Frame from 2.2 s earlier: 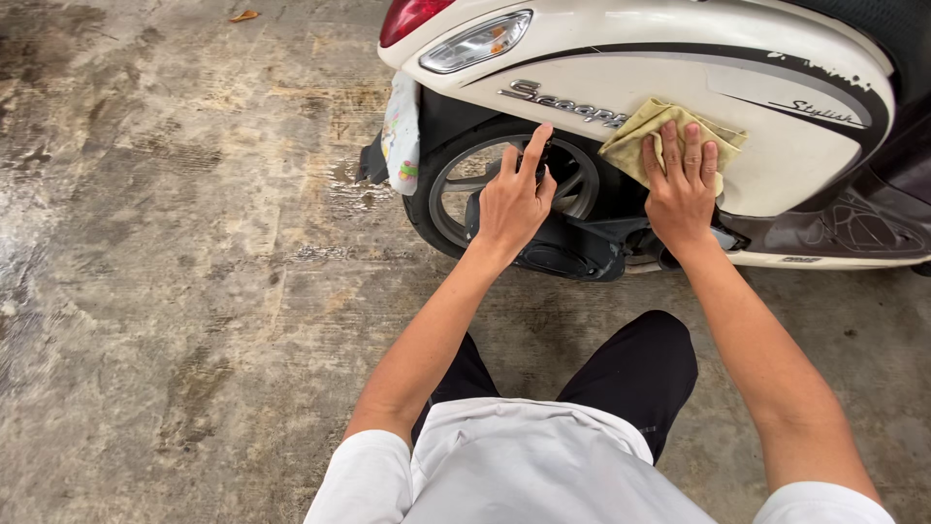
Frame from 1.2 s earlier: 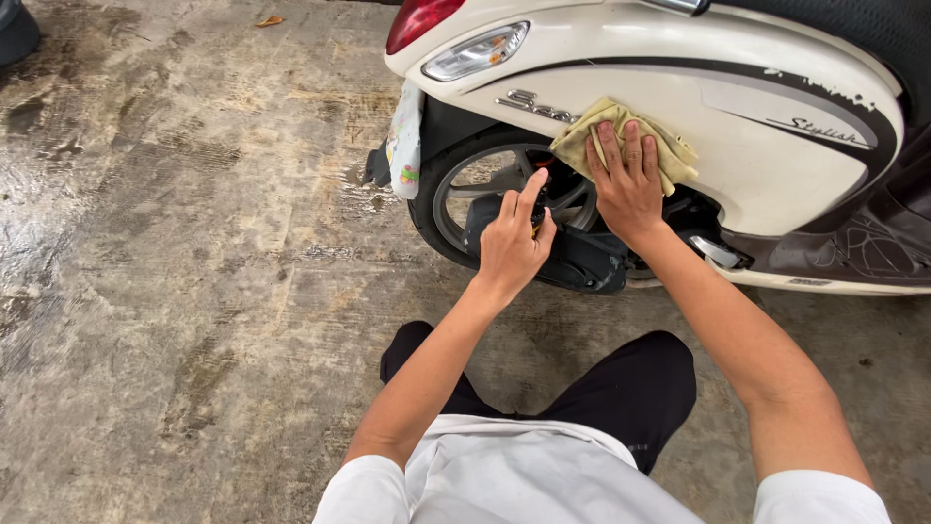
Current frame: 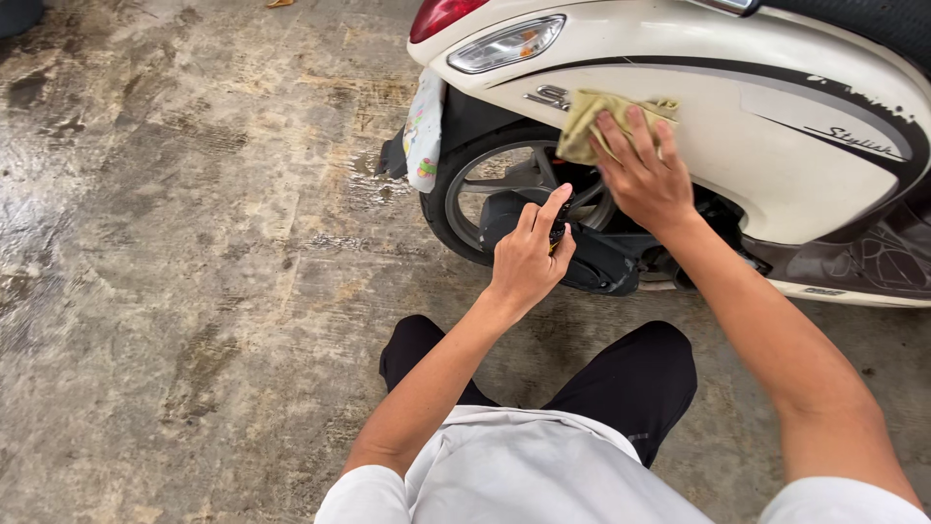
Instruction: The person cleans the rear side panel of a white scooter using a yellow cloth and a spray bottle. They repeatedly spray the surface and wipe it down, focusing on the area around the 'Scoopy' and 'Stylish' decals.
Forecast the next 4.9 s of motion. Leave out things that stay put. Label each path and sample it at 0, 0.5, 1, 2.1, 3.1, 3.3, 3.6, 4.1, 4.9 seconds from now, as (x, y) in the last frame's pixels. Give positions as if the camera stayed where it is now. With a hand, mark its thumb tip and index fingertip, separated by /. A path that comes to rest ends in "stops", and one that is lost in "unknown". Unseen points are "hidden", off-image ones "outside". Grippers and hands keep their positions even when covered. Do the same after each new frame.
yellow cloth: (614, 124) (625, 118) (598, 105) (593, 101) (689, 133) (635, 113) (570, 88) (699, 140) (654, 134)
small black spray bottle: (557, 230) (555, 235) (549, 228) (569, 230) (586, 241) (577, 241) (563, 240) (552, 239) (562, 241)
left hand: (566, 228)/(563, 186) (567, 232)/(560, 190) (562, 226)/(552, 183) (583, 230)/(575, 184) (600, 241)/(595, 196) (591, 238)/(584, 194) (577, 237)/(569, 194) (566, 238)/(554, 193) (576, 240)/(567, 195)
right hand: (601, 163)/(594, 127) (583, 138)/(568, 108) (578, 136)/(559, 111) (561, 111)/(545, 87) (656, 146)/(647, 127) (598, 125)/(586, 104) (539, 101)/(523, 75) (680, 156)/(664, 137) (643, 148)/(623, 127)

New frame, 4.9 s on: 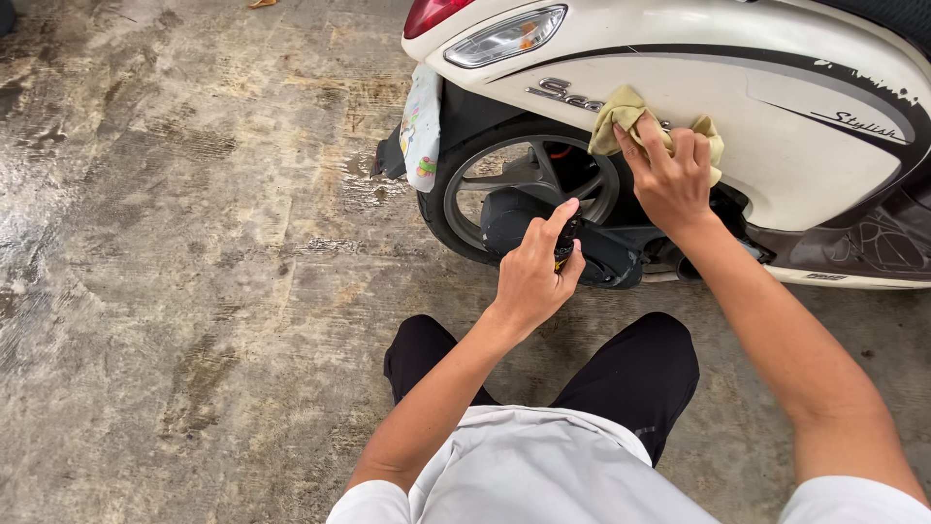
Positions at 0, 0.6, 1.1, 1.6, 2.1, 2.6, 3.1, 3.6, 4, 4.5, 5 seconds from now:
yellow cloth: (652, 134) (616, 130) (678, 144) (594, 110) (695, 150) (596, 110) (502, 67) (581, 21) (578, 36) (615, 70) (783, 112)
small black spray bottle: (564, 245) (562, 243) (562, 242) (558, 239) (557, 240) (533, 236) (530, 230) (534, 235) (529, 233) (533, 244) (555, 253)
left hand: (578, 243)/(569, 199) (576, 242)/(568, 197) (576, 243)/(567, 197) (572, 238)/(565, 194) (571, 240)/(561, 196) (547, 237)/(532, 194) (543, 232)/(528, 189) (547, 236)/(538, 192) (544, 236)/(532, 191) (549, 244)/(538, 201) (571, 257)/(566, 214)
right hand: (640, 148)/(621, 127) (606, 140)/(585, 121) (655, 152)/(654, 133) (581, 123)/(558, 97) (671, 167)/(671, 144) (561, 126)/(542, 100) (473, 81)/(456, 40) (551, 47)/(563, 6) (537, 44)/(553, 12) (591, 103)/(602, 61) (740, 135)/(787, 109)

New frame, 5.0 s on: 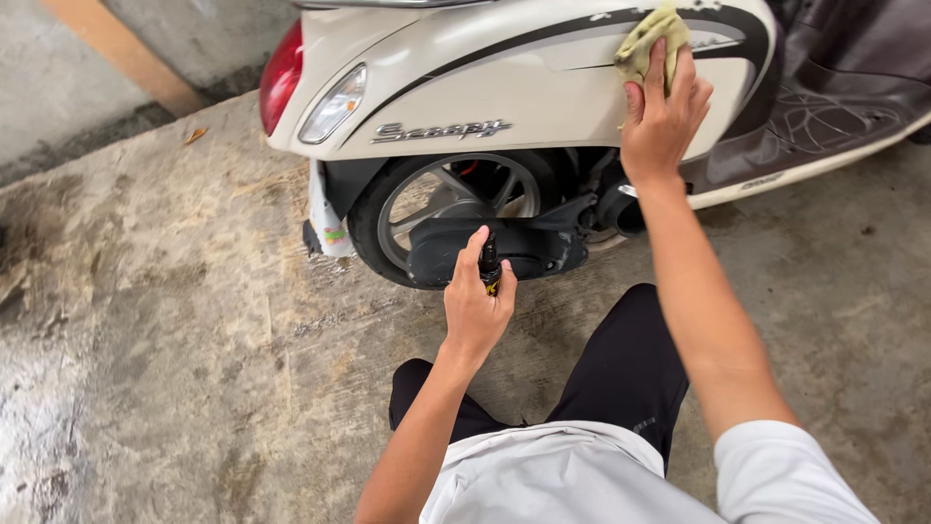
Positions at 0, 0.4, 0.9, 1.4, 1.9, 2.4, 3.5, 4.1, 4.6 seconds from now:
yellow cloth: (655, 47) (637, 162) (668, 299) (745, 308) (721, 234) (797, 236) (745, 264) (762, 270) (742, 285)
small black spray bottle: (489, 265) (521, 262) (572, 274) (616, 279) (683, 256) (669, 288) (739, 259) (711, 258) (684, 257)
left hand: (507, 261)/(481, 228) (535, 260)/(523, 220) (578, 280)/(585, 239) (622, 293)/(627, 239) (688, 264)/(688, 212) (671, 298)/(682, 247) (733, 263)/(751, 223) (707, 258)/(720, 222) (683, 253)/(688, 222)
right hand: (628, 83)/(656, 42) (623, 169)/(648, 147) (704, 278)/(659, 274) (774, 291)/(725, 267) (758, 223)/(722, 210) (852, 223)/(775, 194) (751, 250)/(720, 249) (767, 264)/(745, 244) (742, 282)/(721, 262)

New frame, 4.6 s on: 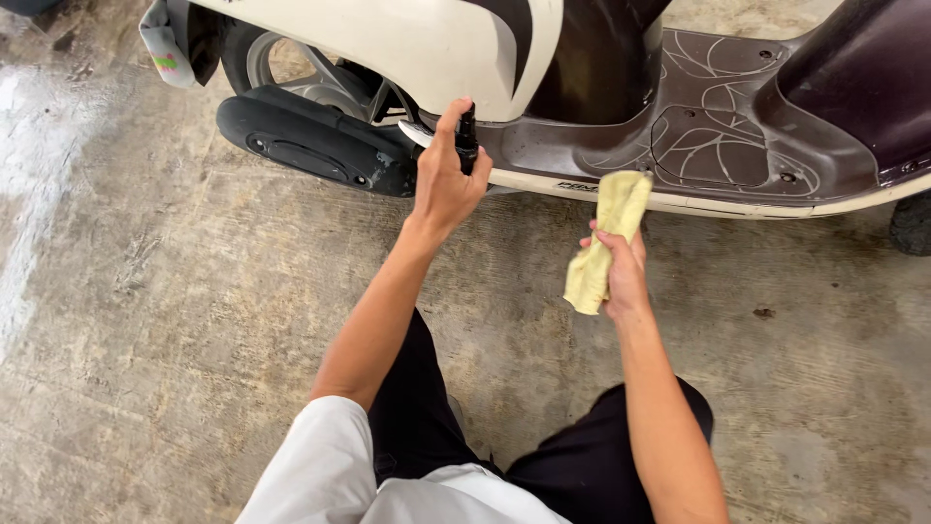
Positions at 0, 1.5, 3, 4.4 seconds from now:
yellow cloth: (608, 240) (509, 19) (535, 10) hidden
small black spray bottle: (465, 141) (442, 155) (436, 158) (429, 150)
left hand: (482, 144)/(462, 96) (461, 166)/(440, 111) (455, 172)/(431, 112) (446, 162)/(424, 104)
right hand: (601, 233)/(604, 209) (489, 48)/outside (523, 64)/(522, 13) unknown

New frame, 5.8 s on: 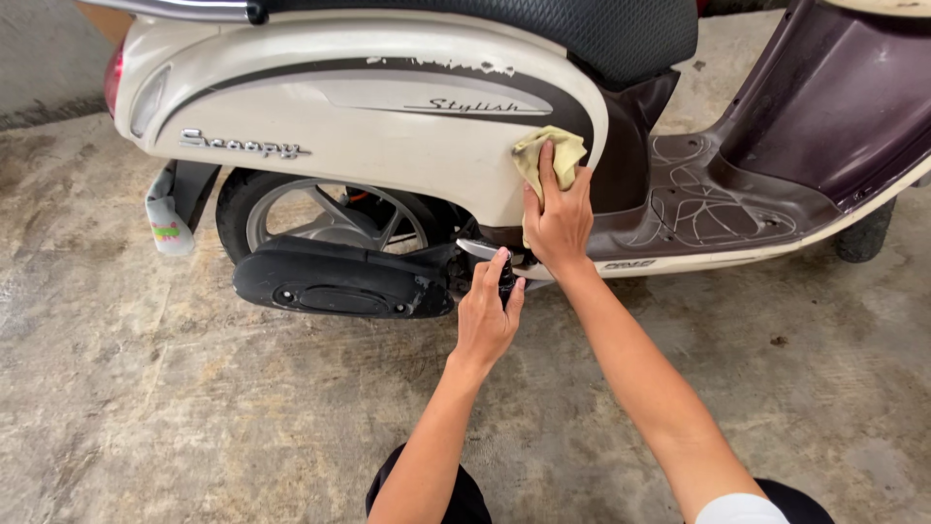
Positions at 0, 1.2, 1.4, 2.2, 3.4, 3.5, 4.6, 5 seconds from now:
yellow cloth: (550, 159) (553, 200) (547, 222) (551, 193) (556, 185) (554, 178) (570, 222) (553, 213)
small black spray bottle: (506, 284) (499, 274) (502, 269) (497, 275) (494, 282) (492, 283) (483, 287) (479, 286)
left hand: (522, 283)/(501, 250) (521, 277)/(502, 233) (521, 273)/(503, 231) (519, 281)/(501, 238) (515, 289)/(496, 246) (515, 290)/(496, 247) (506, 295)/(487, 252) (503, 297)/(481, 252)
right hand: (527, 195)/(545, 152) (530, 220)/(552, 183) (527, 241)/(542, 205) (527, 215)/(548, 178) (529, 207)/(554, 171) (525, 205)/(551, 168) (554, 226)/(557, 204) (548, 221)/(542, 207)

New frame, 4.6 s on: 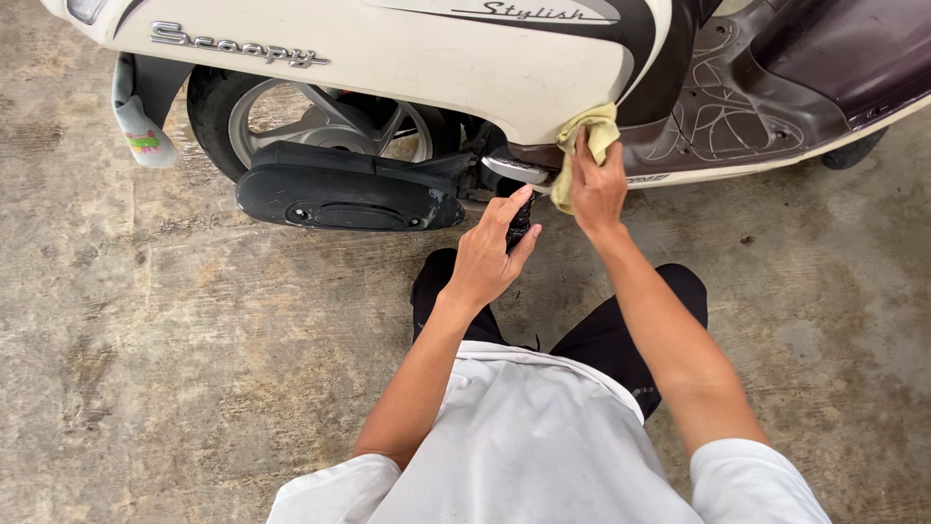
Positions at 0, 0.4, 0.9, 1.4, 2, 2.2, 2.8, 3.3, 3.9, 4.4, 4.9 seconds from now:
yellow cloth: (585, 146) (574, 138) (577, 123) (574, 103) (550, 88) (571, 127) (543, 126) (547, 115) (497, 107) (500, 101) (535, 66)
small black spray bottle: (519, 224) (517, 225) (526, 226) (539, 232) (545, 238) (542, 235) (536, 230) (514, 217) (505, 215) (511, 213) (523, 212)
left hand: (541, 231)/(527, 189) (539, 234)/(523, 189) (549, 234)/(534, 189) (559, 238)/(545, 195) (565, 243)/(551, 199) (563, 239)/(549, 196) (558, 233)/(543, 191) (532, 211)/(512, 173) (521, 210)/(499, 170) (529, 211)/(508, 170) (540, 209)/(523, 166)
right hand: (566, 150)/(573, 126) (568, 146)/(564, 132) (571, 145)/(557, 111) (568, 130)/(553, 92) (553, 125)/(537, 89) (572, 146)/(554, 116) (544, 142)/(533, 120) (545, 136)/(533, 109) (510, 132)/(515, 118) (519, 134)/(518, 113) (547, 107)/(530, 68)

